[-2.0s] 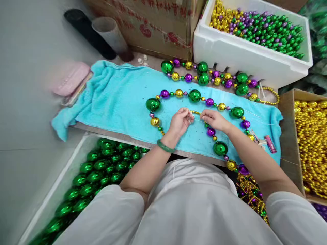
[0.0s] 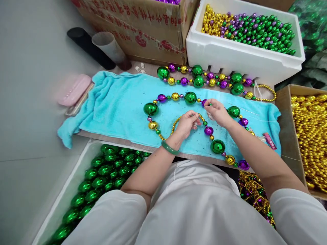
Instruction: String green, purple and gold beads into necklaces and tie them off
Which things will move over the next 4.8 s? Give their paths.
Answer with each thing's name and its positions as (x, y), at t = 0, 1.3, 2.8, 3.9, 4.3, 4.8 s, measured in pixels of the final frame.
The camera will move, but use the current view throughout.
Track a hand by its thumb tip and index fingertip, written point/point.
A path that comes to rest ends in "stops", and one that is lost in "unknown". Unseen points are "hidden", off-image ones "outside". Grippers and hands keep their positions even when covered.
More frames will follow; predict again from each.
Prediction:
left hand: (199, 116)/(197, 117) (207, 119)/(203, 121) (200, 120)/(196, 122) (197, 124)/(197, 127) (196, 125)/(196, 129) (192, 127)/(191, 131)
right hand: (203, 107)/(207, 105) (195, 132)/(193, 132) (205, 122)/(203, 122) (208, 118)/(209, 120) (201, 111)/(205, 112) (201, 115)/(205, 115)

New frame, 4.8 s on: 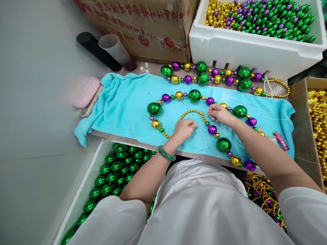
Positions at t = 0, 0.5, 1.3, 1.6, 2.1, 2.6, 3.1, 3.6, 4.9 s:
left hand: (197, 126)/(195, 131) (192, 126)/(191, 130) (203, 114)/(203, 115) (207, 115)/(206, 108) (208, 116)/(209, 117) (206, 113)/(206, 115) (203, 118)/(207, 109) (207, 122)/(206, 121) (199, 112)/(199, 115)
right hand: (205, 114)/(210, 113) (206, 111)/(212, 111) (215, 115)/(213, 117) (212, 114)/(210, 117) (206, 112)/(206, 112) (207, 119)/(205, 116) (208, 119)/(206, 121) (207, 119)/(208, 120) (216, 103)/(219, 107)

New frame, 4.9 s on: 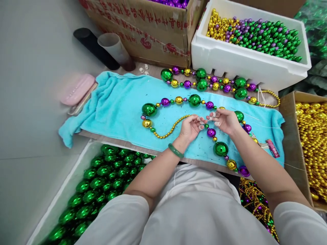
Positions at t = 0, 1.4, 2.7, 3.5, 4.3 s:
left hand: (198, 117)/(197, 120) (209, 121)/(209, 121) (203, 120)/(210, 115) (202, 119)/(207, 113) (201, 118)/(207, 114)
right hand: (215, 110)/(218, 114) (208, 111)/(207, 114) (208, 117)/(205, 117) (202, 121)/(203, 120) (203, 117)/(205, 117)

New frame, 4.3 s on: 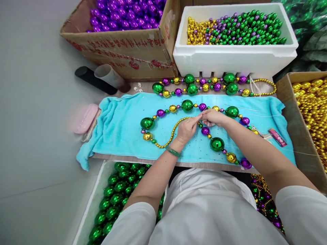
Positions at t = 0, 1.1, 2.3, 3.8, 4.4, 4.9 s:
green, purple and gold bead necklace: (200, 126) (201, 125) (202, 127) (178, 108) (195, 122) (196, 119)
small scissors: (265, 136) (265, 136) (265, 136) (265, 136) (268, 131) (251, 140)
left hand: (197, 121)/(202, 116) (193, 122)/(193, 123) (199, 117)/(197, 120) (189, 69)/(186, 77) (247, 127)/(242, 128) (247, 126)/(241, 127)
right hand: (199, 120)/(200, 120) (209, 118)/(209, 119) (201, 117)/(204, 117) (269, 118)/(264, 117) (264, 133)/(266, 127) (250, 136)/(239, 136)

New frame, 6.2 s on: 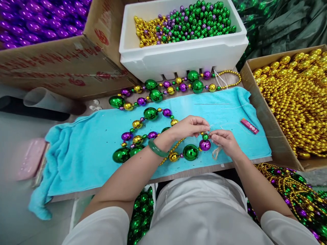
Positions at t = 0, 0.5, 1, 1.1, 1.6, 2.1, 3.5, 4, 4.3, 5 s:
small scissors: (216, 139) (219, 130) (221, 131) (221, 131) (224, 131) stops
magenta lighter: (250, 127) (250, 127) (250, 127) (250, 127) (248, 121) (225, 125) (211, 136) (211, 136) stops
left hand: (210, 129)/(209, 132) (208, 125)/(206, 128) (207, 135)/(209, 119) (206, 135)/(208, 118) (207, 133)/(208, 118) (206, 135)/(209, 119) (201, 139)/(205, 117) stops
right hand: (212, 136)/(208, 138) (214, 134)/(215, 129) (205, 135)/(205, 132) (211, 131)/(210, 130) (247, 122)/(248, 122) (225, 125)/(222, 121) (209, 127)/(212, 140) (207, 128)/(210, 140) (207, 129)/(211, 140) (208, 130)/(212, 138)

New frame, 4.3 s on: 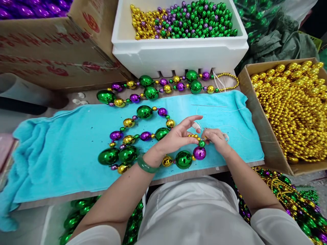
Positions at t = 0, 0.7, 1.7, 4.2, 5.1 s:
green, purple and gold bead necklace: (147, 137) (146, 137) (146, 139) outside outside
magenta lighter: (208, 138) (208, 136) (228, 122) stops
left hand: (199, 142)/(203, 118) (200, 142)/(204, 119) (194, 146)/(200, 123) (291, 206)/(278, 189) (250, 184)/(238, 173)
right hand: (204, 132)/(207, 143) (205, 133)/(209, 141) (209, 131)/(210, 115) unknown

